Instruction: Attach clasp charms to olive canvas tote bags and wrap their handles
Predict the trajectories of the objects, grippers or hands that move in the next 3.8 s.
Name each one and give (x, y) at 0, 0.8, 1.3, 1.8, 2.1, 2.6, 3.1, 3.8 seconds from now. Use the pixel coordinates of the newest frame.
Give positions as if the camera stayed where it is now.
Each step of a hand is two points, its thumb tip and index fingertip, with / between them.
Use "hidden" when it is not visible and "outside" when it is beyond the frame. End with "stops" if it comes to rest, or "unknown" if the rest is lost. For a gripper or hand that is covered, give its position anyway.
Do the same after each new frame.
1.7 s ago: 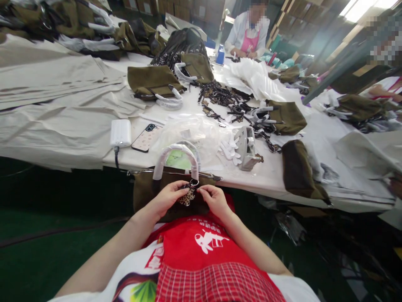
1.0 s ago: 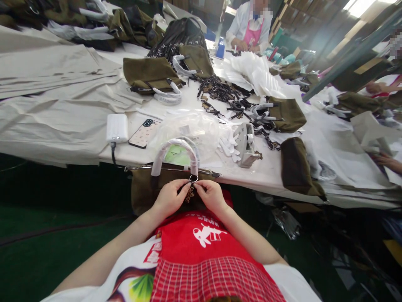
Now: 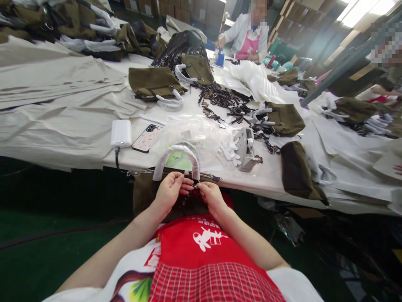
left hand: (185, 175)/(183, 179) (195, 188)/(196, 188) (196, 188)/(196, 188) (195, 183)/(194, 186) (195, 186)/(195, 186) (199, 198)/(201, 201) (201, 197)/(200, 202) (199, 198)/(197, 205)
right hand: (198, 185)/(198, 188) (198, 186)/(199, 191) (197, 184)/(196, 188) (201, 187)/(201, 186) (206, 189)/(200, 187) (199, 201)/(198, 203) (199, 201)/(198, 205) (197, 202)/(197, 209)

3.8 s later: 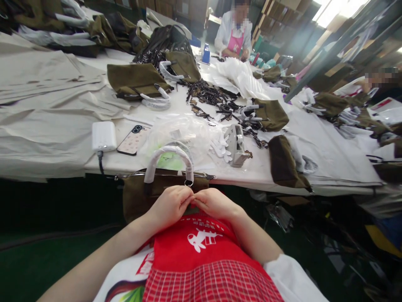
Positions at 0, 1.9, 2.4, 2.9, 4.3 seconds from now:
metal clasp charm with dark cords: (189, 185) hidden hidden hidden (177, 183)
white wrapping paper sheet: hidden hidden hidden (281, 117) (177, 208)
olive canvas tote bag with wrapped handles: (157, 189) (157, 189) hidden hidden (147, 200)
right hand: (191, 201)/(192, 208) (261, 133)/(260, 133) (260, 130)/(263, 130) (283, 135)/(276, 130) (195, 179)/(193, 180)

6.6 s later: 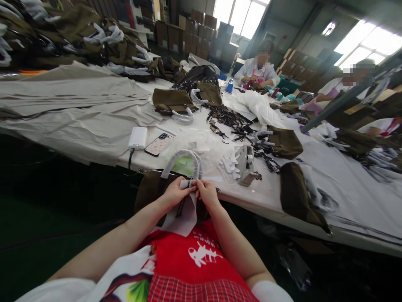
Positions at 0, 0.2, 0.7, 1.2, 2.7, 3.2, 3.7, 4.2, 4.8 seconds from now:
white wrapping paper sheet: (182, 211) (177, 206) (175, 208) (172, 210) (176, 207) (180, 201) (180, 202) stops
left hand: (196, 189)/(187, 187) (192, 185)/(186, 183) (186, 188)/(184, 186) (190, 178)/(186, 182) unknown
right hand: (196, 179)/(193, 185) (195, 182)/(197, 188) (188, 182)/(188, 187) (189, 182)/(191, 188) (197, 179)/(194, 187) (218, 176)/(217, 177) (254, 170)/(252, 173) (233, 181)/(233, 186) (192, 183)/(199, 192)

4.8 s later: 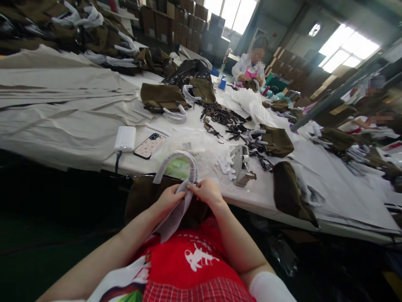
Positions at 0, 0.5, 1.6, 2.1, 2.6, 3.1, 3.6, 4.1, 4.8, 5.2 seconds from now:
white wrapping paper sheet: (176, 211) (165, 216) (180, 199) (170, 214) (172, 213) (176, 205) (171, 207) stops
left hand: (189, 193)/(189, 190) (180, 198)/(180, 195) (177, 208)/(183, 193) (171, 198)/(176, 201) (186, 197)/(185, 201) (187, 193)/(185, 197) (184, 198)/(182, 199) (184, 201)/(182, 202) (183, 200)/(182, 202) (180, 200)/(179, 203)
right hand: (187, 187)/(196, 197) (183, 199)/(181, 205) (183, 189)/(180, 199) (182, 186)/(182, 191) (184, 185)/(184, 192) (178, 199)/(180, 194) (189, 182)/(188, 192) (188, 182)/(189, 191) (189, 185)/(188, 194) (250, 172)/(251, 171)

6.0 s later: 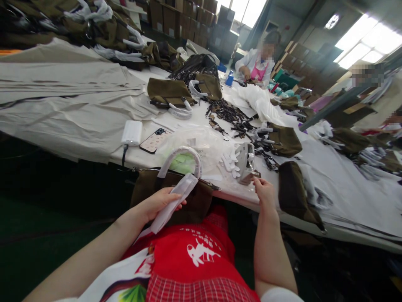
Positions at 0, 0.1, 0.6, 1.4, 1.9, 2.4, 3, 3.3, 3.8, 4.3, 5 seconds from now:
white wrapping paper sheet: (175, 202) (174, 202) (177, 204) (172, 201) (167, 202) (165, 199) (165, 203) (165, 208) hidden hidden (181, 205)
left hand: (185, 197)/(184, 196) (185, 197)/(184, 197) (190, 199)/(189, 198) (181, 195)/(183, 193) (157, 196)/(166, 197) (152, 209)/(157, 197) (154, 215)/(156, 216) (158, 220)/(161, 208) unknown
right hand: (253, 179)/(252, 182) (249, 182)/(249, 187) (187, 196)/(186, 203) (184, 196)/(185, 197) (173, 209)/(172, 212) (160, 201)/(162, 209) (169, 203)/(164, 213) (195, 200)/(194, 201) (257, 170)/(255, 173) (256, 176)/(255, 179) (187, 212)/(190, 218)

